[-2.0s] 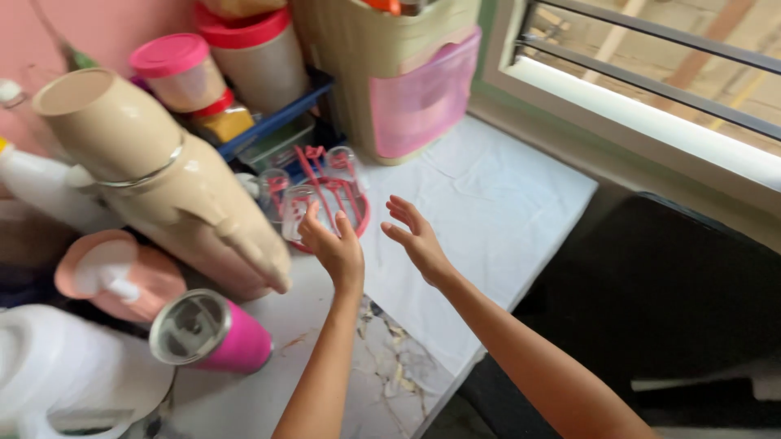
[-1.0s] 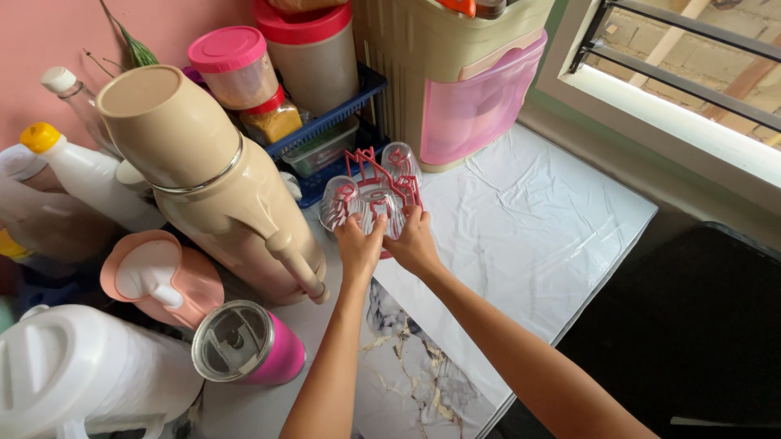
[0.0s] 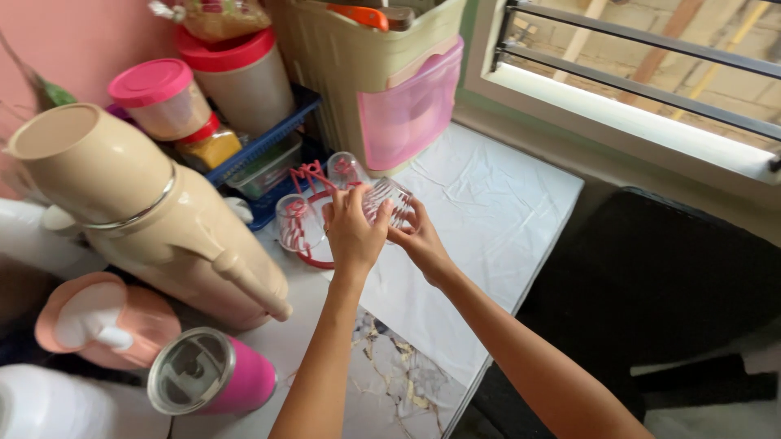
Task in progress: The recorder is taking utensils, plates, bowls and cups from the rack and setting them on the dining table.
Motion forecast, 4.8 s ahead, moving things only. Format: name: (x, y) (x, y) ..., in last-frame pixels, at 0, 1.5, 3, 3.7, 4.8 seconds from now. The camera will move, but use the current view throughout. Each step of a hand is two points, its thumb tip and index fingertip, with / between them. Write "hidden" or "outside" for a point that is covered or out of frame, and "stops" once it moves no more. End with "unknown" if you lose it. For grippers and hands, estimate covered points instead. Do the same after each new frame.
clear ribbed drinking glass: (387, 204) outside outside outside outside
left hand: (389, 204)/(370, 188) outside outside outside outside
right hand: (385, 226)/(401, 195) outside outside unknown

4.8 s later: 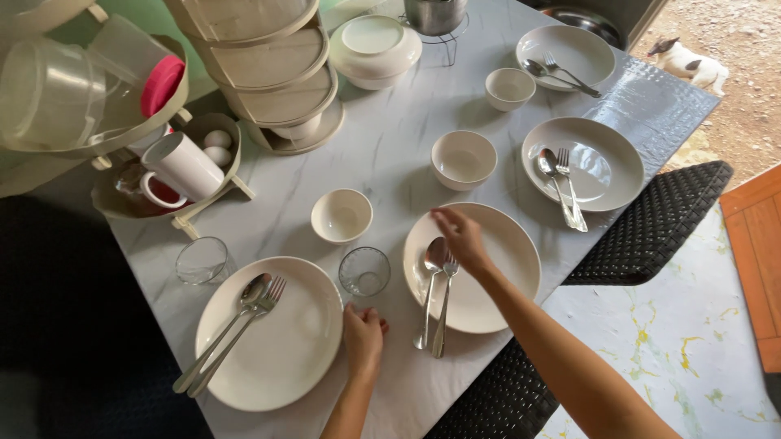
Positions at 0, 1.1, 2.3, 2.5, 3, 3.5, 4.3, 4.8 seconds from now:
left hand: (373, 310)/(356, 300) (307, 317)/(263, 298) outside outside outside outside unknown
right hand: (437, 216)/(433, 211) (327, 230)/(328, 217) outside outside outside outside unknown

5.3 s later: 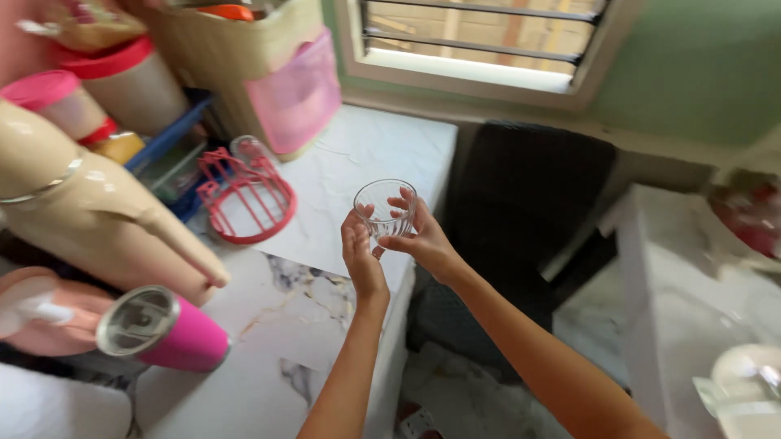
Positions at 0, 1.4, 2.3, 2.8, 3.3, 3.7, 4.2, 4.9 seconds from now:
clear ribbed drinking glass: (386, 211) hidden hidden hidden hidden hidden outside outside

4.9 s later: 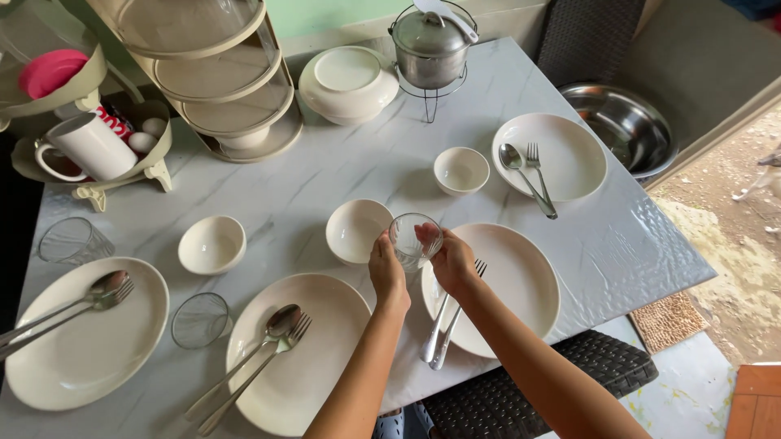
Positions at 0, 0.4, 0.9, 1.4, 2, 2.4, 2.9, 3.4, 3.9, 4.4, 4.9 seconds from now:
left hand: (381, 237)/(389, 228) (388, 247)/(388, 238) (390, 251)/(393, 243) (392, 264)/(394, 254) (398, 273)/(392, 263) (365, 274)/(361, 261) (250, 342)/(231, 332) outside outside outside outside
right hand: (436, 238)/(426, 224) (436, 233)/(423, 220) (437, 229)/(423, 222) (430, 229)/(420, 234) (435, 226)/(422, 223) (409, 217)/(392, 208) (280, 287)/(263, 277) outside outside outside outside

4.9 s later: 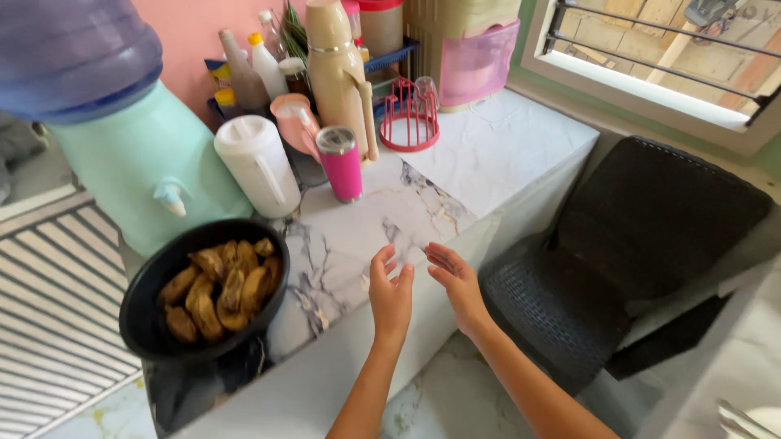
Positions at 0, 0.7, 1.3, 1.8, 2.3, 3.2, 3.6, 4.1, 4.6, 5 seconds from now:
clear ribbed drinking glass: (425, 95) (425, 95) (425, 95) (430, 88) (432, 79) (464, 79) (490, 120) (561, 214) outside outside
left hand: (408, 266)/(392, 247) (396, 160)/(389, 150) (430, 82)/(423, 77) (427, 79)/(422, 83) (426, 79)/(419, 74) (454, 83)/(452, 86) (472, 125)/(475, 119) (544, 206)/(549, 207) (727, 412)/(745, 419) outside
right hand: (432, 269)/(429, 246) (417, 169)/(418, 156) (450, 106)/(450, 99) (431, 97)/(434, 82) (425, 87)/(431, 74) (479, 77)/(473, 77) (508, 124)/(500, 119) (579, 228)/(574, 220) outside outside

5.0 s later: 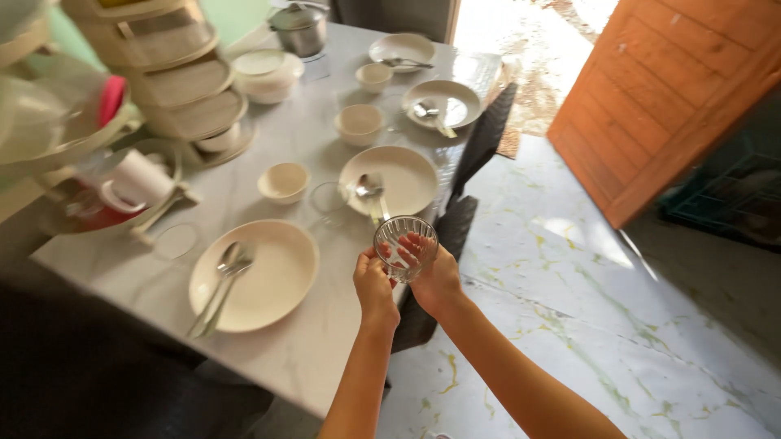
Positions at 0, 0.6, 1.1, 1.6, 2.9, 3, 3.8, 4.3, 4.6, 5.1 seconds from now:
clear ribbed drinking glass: (405, 248) (527, 172) (522, 91) (505, 70) (399, 70) (397, 74) (401, 66) stops
white round plate: (402, 51) (402, 51) (402, 51) (402, 51) (402, 51) (402, 51) (402, 51) (394, 70) (389, 67) (385, 64)
left hand: (381, 254)/(385, 247) (497, 172)/(499, 166) (493, 89)/(502, 85) (481, 69)/(488, 67) (389, 68)/(394, 69) (387, 72)/(392, 73) (424, 39)/(419, 36) (422, 56)/(424, 63) (427, 52)/(432, 54) (433, 40)/(437, 42)
right hand: (428, 241)/(415, 238) (538, 173)/(527, 169) (530, 98)/(517, 96) (513, 76)/(503, 76) (407, 66)/(401, 71) (406, 69)/(400, 75) (414, 28)/(406, 28) (407, 38)/(403, 45) (400, 34)/(396, 40) (391, 29)/(387, 34)

